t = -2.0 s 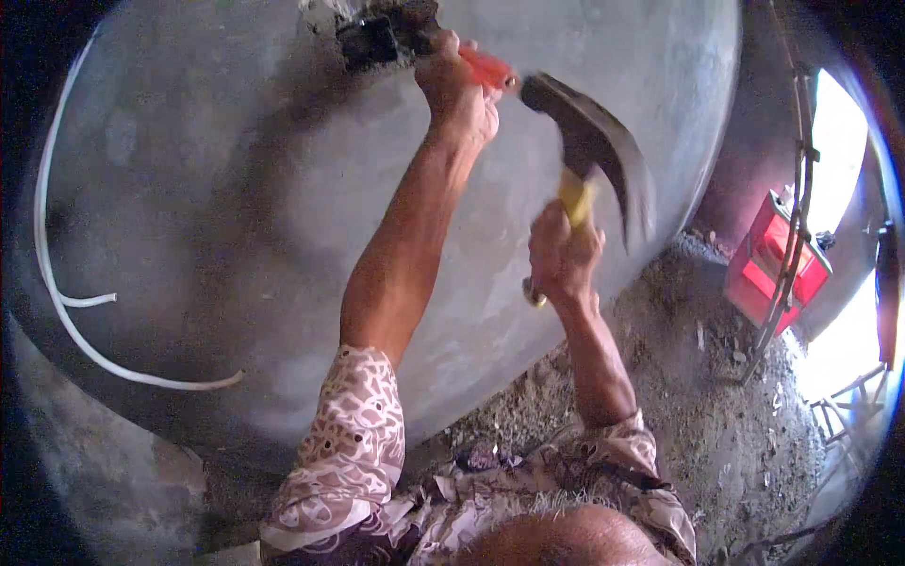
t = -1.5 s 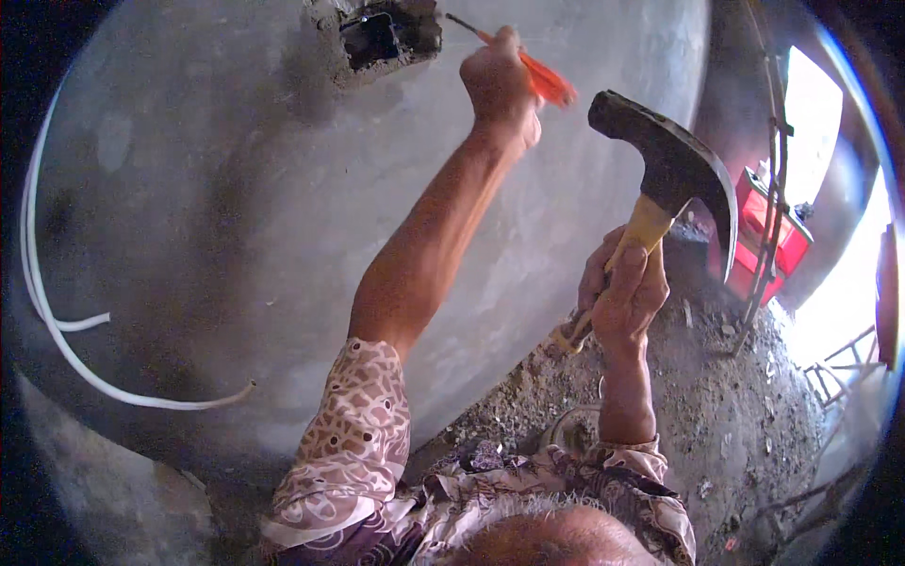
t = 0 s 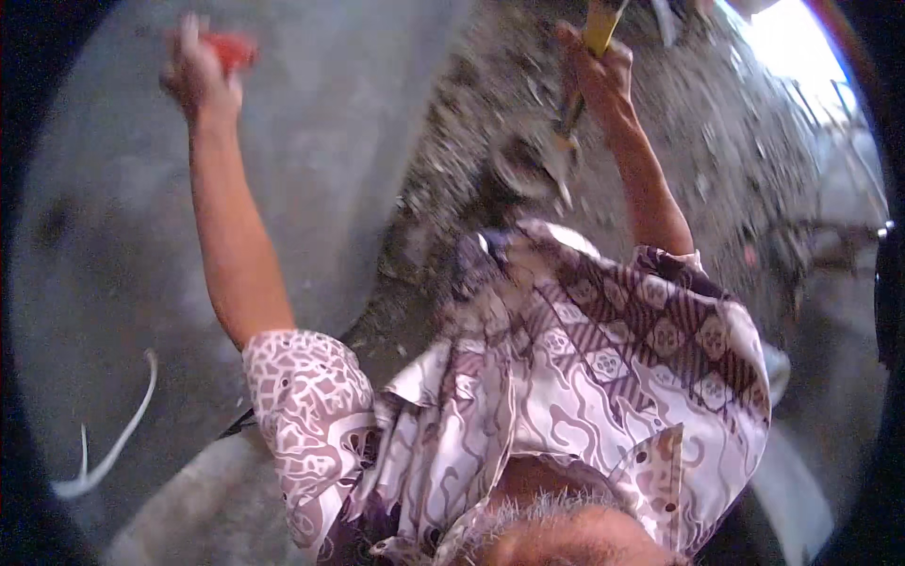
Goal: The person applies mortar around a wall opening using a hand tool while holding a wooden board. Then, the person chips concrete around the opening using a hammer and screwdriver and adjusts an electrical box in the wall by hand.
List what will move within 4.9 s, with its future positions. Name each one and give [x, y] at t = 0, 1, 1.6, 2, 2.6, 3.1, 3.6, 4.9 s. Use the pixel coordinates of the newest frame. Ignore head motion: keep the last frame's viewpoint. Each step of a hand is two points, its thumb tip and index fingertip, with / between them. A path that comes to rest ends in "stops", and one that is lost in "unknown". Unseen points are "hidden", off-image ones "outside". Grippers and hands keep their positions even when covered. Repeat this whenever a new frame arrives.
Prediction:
claw hammer with yellow and black handle: [600, 28] [623, 152] [548, 169] [547, 165] [678, 158] [705, 174] [733, 270] hidden
orange-handled screwdriver: [215, 48] [401, 263] hidden hidden [550, 118] [596, 111] [423, 264] hidden
green bucket topped with mortar tray and trowel: [526, 163] [526, 163] [489, 160] [498, 169] [613, 131] [644, 147] [657, 136] hidden
left hand: [215, 33]/[220, 48] [389, 244]/[401, 252] [410, 246]/[427, 247] [412, 235]/[426, 237] [546, 95]/[552, 103] [595, 94]/[592, 100] [443, 231]/[444, 234] unknown
right hand: [568, 37]/[570, 59] [603, 151]/[603, 161] [536, 161]/[540, 176] [535, 158]/[539, 177] [670, 139]/[666, 155] [696, 167]/[692, 174] [732, 251]/[734, 245] unknown

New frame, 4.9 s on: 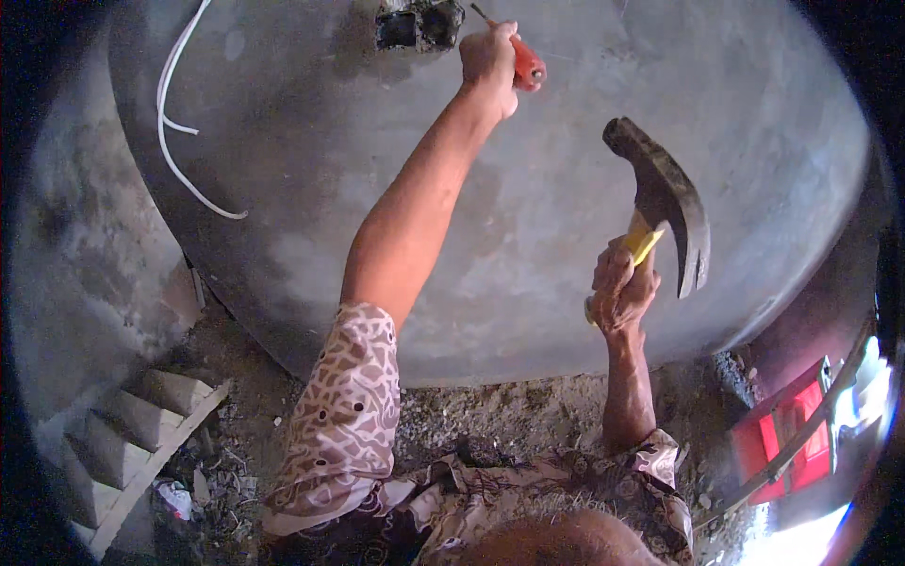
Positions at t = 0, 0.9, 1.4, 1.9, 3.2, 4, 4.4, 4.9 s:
claw hammer with yellow and black handle: [645, 231] [694, 100] [774, 184] [611, 72] [842, 177] [731, 35] [680, 39] [629, 13]
orange-handled screwdriver: [516, 51] [545, 2] outside hidden outside outside outside outside
left hand: [513, 25]/[520, 39] outside outside outside outside outside outside outside
right hand: [624, 246]/[616, 237] [661, 98]/[645, 128] [717, 133]/[698, 147] [607, 91]/[609, 124] unknown

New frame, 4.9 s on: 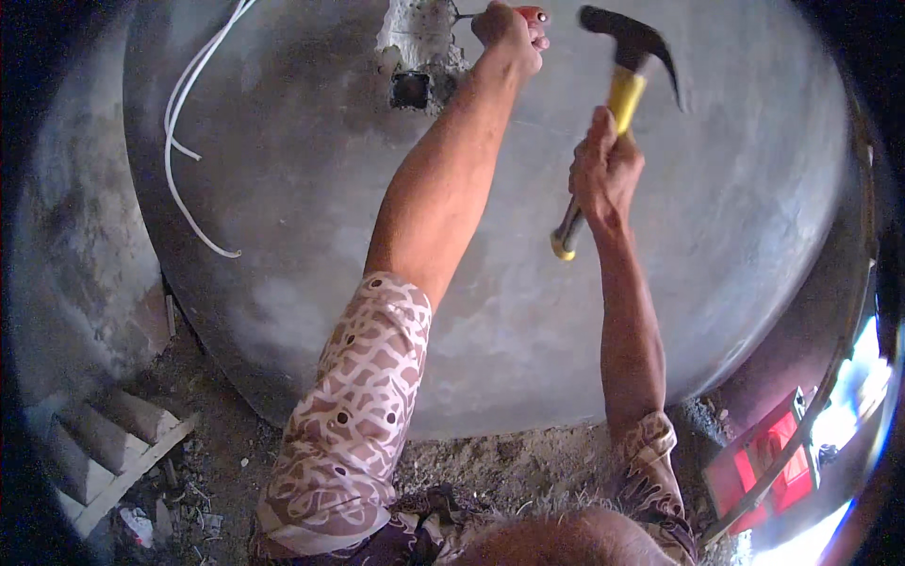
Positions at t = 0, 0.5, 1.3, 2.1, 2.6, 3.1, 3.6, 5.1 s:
claw hammer with yellow and black handle: [622, 102] [612, 110] [786, 99] [683, 83] [666, 111] [614, 72] [697, 109] [619, 80]
orange-handled screwdriver: [518, 16] [526, 14] outside outside [535, 16] hidden hidden hidden
left hand: [493, 6]/[526, 14] [498, 6]/[530, 17] outside outside outside/[542, 13] outside outside outside
right hand: [590, 110]/[586, 130] [595, 109]/[580, 128] [721, 77]/[701, 103] [629, 72]/[607, 93] [644, 114]/[628, 143] [617, 77]/[602, 101] [663, 94]/[631, 111] [627, 90]/[619, 114]

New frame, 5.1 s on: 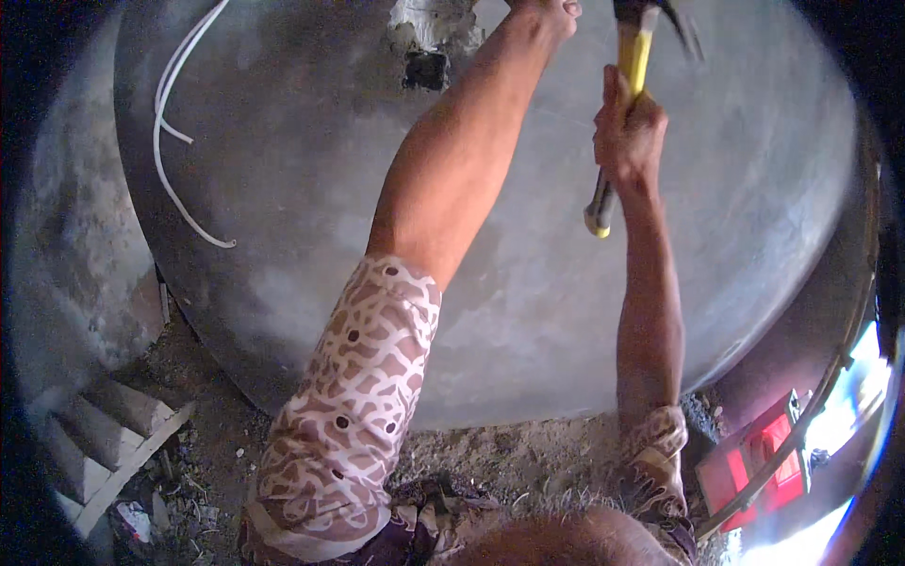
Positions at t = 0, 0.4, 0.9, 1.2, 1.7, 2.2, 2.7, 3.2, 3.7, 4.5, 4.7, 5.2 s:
claw hammer with yellow and black handle: [631, 74] [634, 76] [692, 141] [707, 142] [647, 97] [719, 138] [756, 179] [773, 203] [624, 89] [698, 228] [693, 250] [681, 253]
orange-handled screwdriver: hidden hidden [570, 22] [549, 31] [551, 1] [562, 5] [566, 5] [571, 5] [573, 32] [576, 74] [556, 96] [565, 87]
left hand: outside outside outside/[566, 20] [538, 7]/[558, 28] outside outside outside outside outside [583, 61]/[572, 73] [571, 81]/[564, 95] [561, 59]/[563, 72]
right hand: [639, 84]/[628, 107] [618, 78]/[610, 105] [661, 129]/[639, 151] [702, 156]/[664, 173] [624, 109]/[624, 139] [665, 121]/[652, 145] [741, 168]/[713, 152] [738, 148]/[713, 140] [612, 98]/[613, 125] [682, 228]/[653, 246] [684, 256]/[651, 274] [680, 267]/[643, 270]

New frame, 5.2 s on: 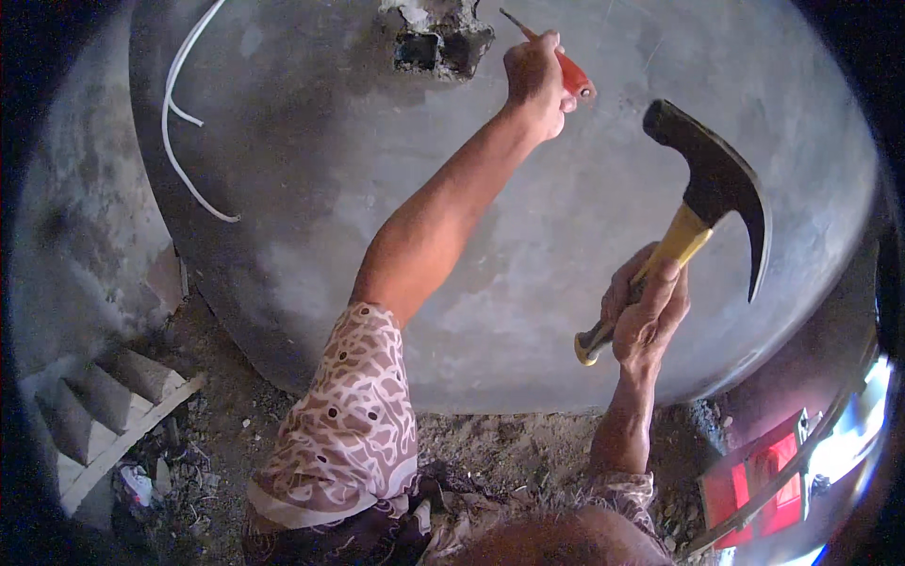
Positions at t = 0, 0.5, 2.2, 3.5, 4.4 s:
claw hammer with yellow and black handle: [679, 243] [747, 246] [627, 181] [651, 274] [615, 147]
orange-handled screwdriver: [560, 62] [557, 32] [530, 34] [554, 92] [539, 48]
left hand: [554, 33]/[558, 47] [540, 12]/[563, 28] [507, 17]/[540, 33] [545, 59]/[556, 79] [528, 29]/[550, 48]
right hand: [675, 259]/[637, 260] [714, 219]/[667, 204] [583, 150]/[563, 164] [643, 282]/[618, 276] [617, 171]/[602, 184]

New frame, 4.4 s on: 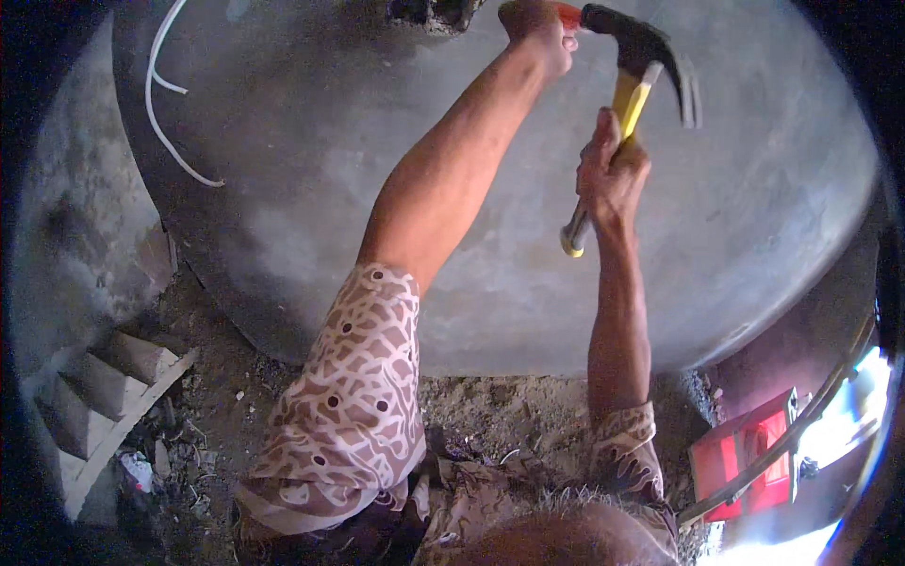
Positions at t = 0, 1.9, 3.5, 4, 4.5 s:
claw hammer with yellow and black handle: [628, 108] [801, 256] [640, 228] [563, 358] [569, 415]
orange-handled screwdriver: [554, 13] [579, 33] [551, 72] [418, 47] [391, 1]
left hand: outside/[565, 13] [566, 16]/[593, 28] [565, 54]/[561, 70] [441, 6]/[433, 31] outside
right hand: [629, 129]/[614, 142] [795, 246]/[806, 259] [611, 215]/[599, 232] [554, 362]/[554, 364] [559, 408]/[554, 417]

